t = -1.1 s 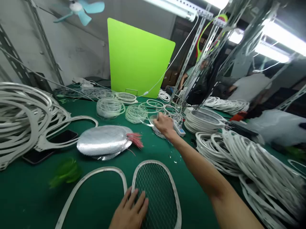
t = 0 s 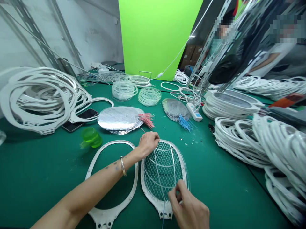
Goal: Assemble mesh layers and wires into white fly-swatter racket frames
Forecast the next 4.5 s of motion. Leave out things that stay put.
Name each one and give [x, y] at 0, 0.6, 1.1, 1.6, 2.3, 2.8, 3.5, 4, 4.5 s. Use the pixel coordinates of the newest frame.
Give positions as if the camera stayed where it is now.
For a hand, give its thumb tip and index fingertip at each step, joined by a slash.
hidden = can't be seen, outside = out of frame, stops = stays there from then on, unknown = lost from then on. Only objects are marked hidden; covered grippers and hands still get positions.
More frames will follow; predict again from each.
translucent ribbed plastic spacer: [167, 170] [165, 171] [166, 171] [164, 172] [162, 166] [162, 166] [160, 166] [157, 164] [155, 166]
left hand: [158, 139]/[158, 141] [159, 139]/[159, 141] [159, 140]/[159, 142] [159, 145]/[159, 148] [159, 200]/[161, 199] [155, 199]/[159, 202] [153, 199]/[160, 202] unknown
right hand: [177, 189]/[178, 195] [174, 188]/[175, 195] [177, 189]/[175, 193] [172, 191]/[173, 195] outside/[170, 217] [176, 227]/[170, 218] [176, 226]/[169, 217] [162, 203]/[169, 203] [166, 206]/[171, 204]

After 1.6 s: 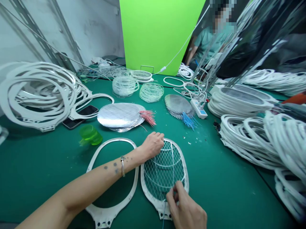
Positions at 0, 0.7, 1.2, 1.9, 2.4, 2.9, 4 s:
translucent ribbed plastic spacer: [165, 170] [163, 163] [163, 163] [161, 163] [155, 161] [153, 163] [164, 164]
left hand: [160, 144]/[161, 147] [159, 202]/[162, 200] [155, 201]/[159, 203] [153, 201]/[160, 203] unknown
right hand: [174, 192]/[174, 196] outside/[171, 221] outside/[170, 221] outside/[170, 220] [163, 205]/[170, 204] [166, 208]/[172, 206] [168, 202]/[173, 204]

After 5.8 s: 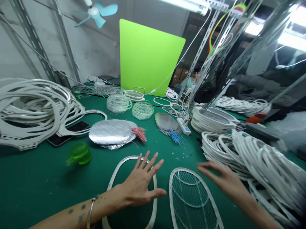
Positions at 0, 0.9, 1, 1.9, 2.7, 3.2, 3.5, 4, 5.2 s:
diamond mesh with blue wire: hidden [165, 120] [166, 120] [132, 197] [136, 195] [127, 193] [125, 191] stops
right hand: [197, 170]/[196, 167] [174, 117]/[174, 118] [175, 110]/[174, 111] [135, 217]/[143, 196] [138, 214]/[147, 195] [128, 209]/[137, 197] [128, 210]/[134, 202] outside outside/[126, 188]

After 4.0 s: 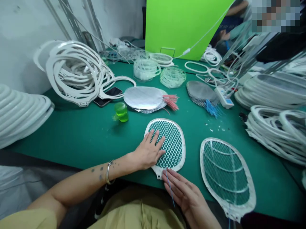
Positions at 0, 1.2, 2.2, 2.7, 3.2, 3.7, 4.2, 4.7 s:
translucent ribbed plastic spacer: hidden hidden hidden [144, 63] [151, 68] [168, 144] [165, 145] [165, 145]
left hand: [164, 152]/[165, 137] [168, 197]/[172, 195] [157, 158]/[162, 143] [163, 128]/[172, 123] unknown
right hand: [175, 177]/[168, 172] [164, 173]/[161, 145] [163, 143]/[161, 139] [149, 67]/[153, 65] [157, 74]/[161, 76] [179, 162]/[180, 170] [174, 158]/[174, 166] [173, 160]/[173, 166]

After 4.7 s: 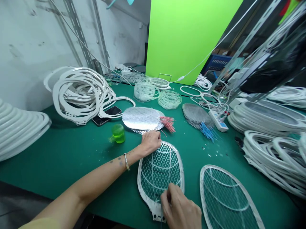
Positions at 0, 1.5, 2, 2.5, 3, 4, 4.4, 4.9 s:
white racket frame: [161, 177] [161, 177] [161, 177] [161, 177] [161, 177] [161, 177] [162, 178] [168, 174]
diamond mesh with blue wire: [161, 174] [161, 174] [161, 174] [161, 174] [161, 174] [161, 174] [162, 174] [169, 172]
translucent ribbed plastic spacer: [161, 172] [161, 171] [161, 169] [161, 169] [161, 169] [160, 170] [161, 173] [169, 171]
left hand: [159, 140]/[159, 140] [158, 201]/[159, 197] [147, 202]/[156, 208] [151, 207]/[156, 208] [152, 208]/[155, 208] [148, 211]/[159, 208] [152, 186]/[151, 152] [154, 121]/[150, 114]
right hand: [170, 192]/[170, 200] [180, 203]/[180, 202] outside/[159, 223] outside/[159, 224] outside/[159, 225] [163, 203]/[171, 203] [168, 204]/[182, 172] [180, 193]/[177, 171]

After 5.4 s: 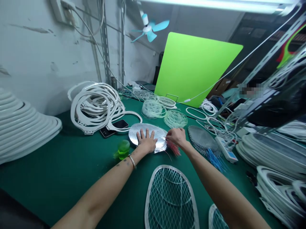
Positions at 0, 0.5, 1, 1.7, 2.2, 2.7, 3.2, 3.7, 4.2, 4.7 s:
fine silver mesh with red wire: [148, 136] [152, 130] [167, 148] [174, 217] [174, 210] [173, 210] [172, 203] stops
left hand: [157, 138]/[152, 130] [156, 135]/[155, 128] [166, 160]/[176, 156] [171, 208]/[172, 193] [180, 198]/[177, 178] [183, 200]/[177, 177] [182, 204]/[177, 178] [172, 201]/[176, 179] [167, 195]/[172, 174] outside
right hand: [164, 134]/[167, 132] [169, 123]/[169, 126] [193, 161]/[189, 156] outside outside outside/[173, 227] outside outside/[170, 193] outside/[169, 196] outside/[162, 198]

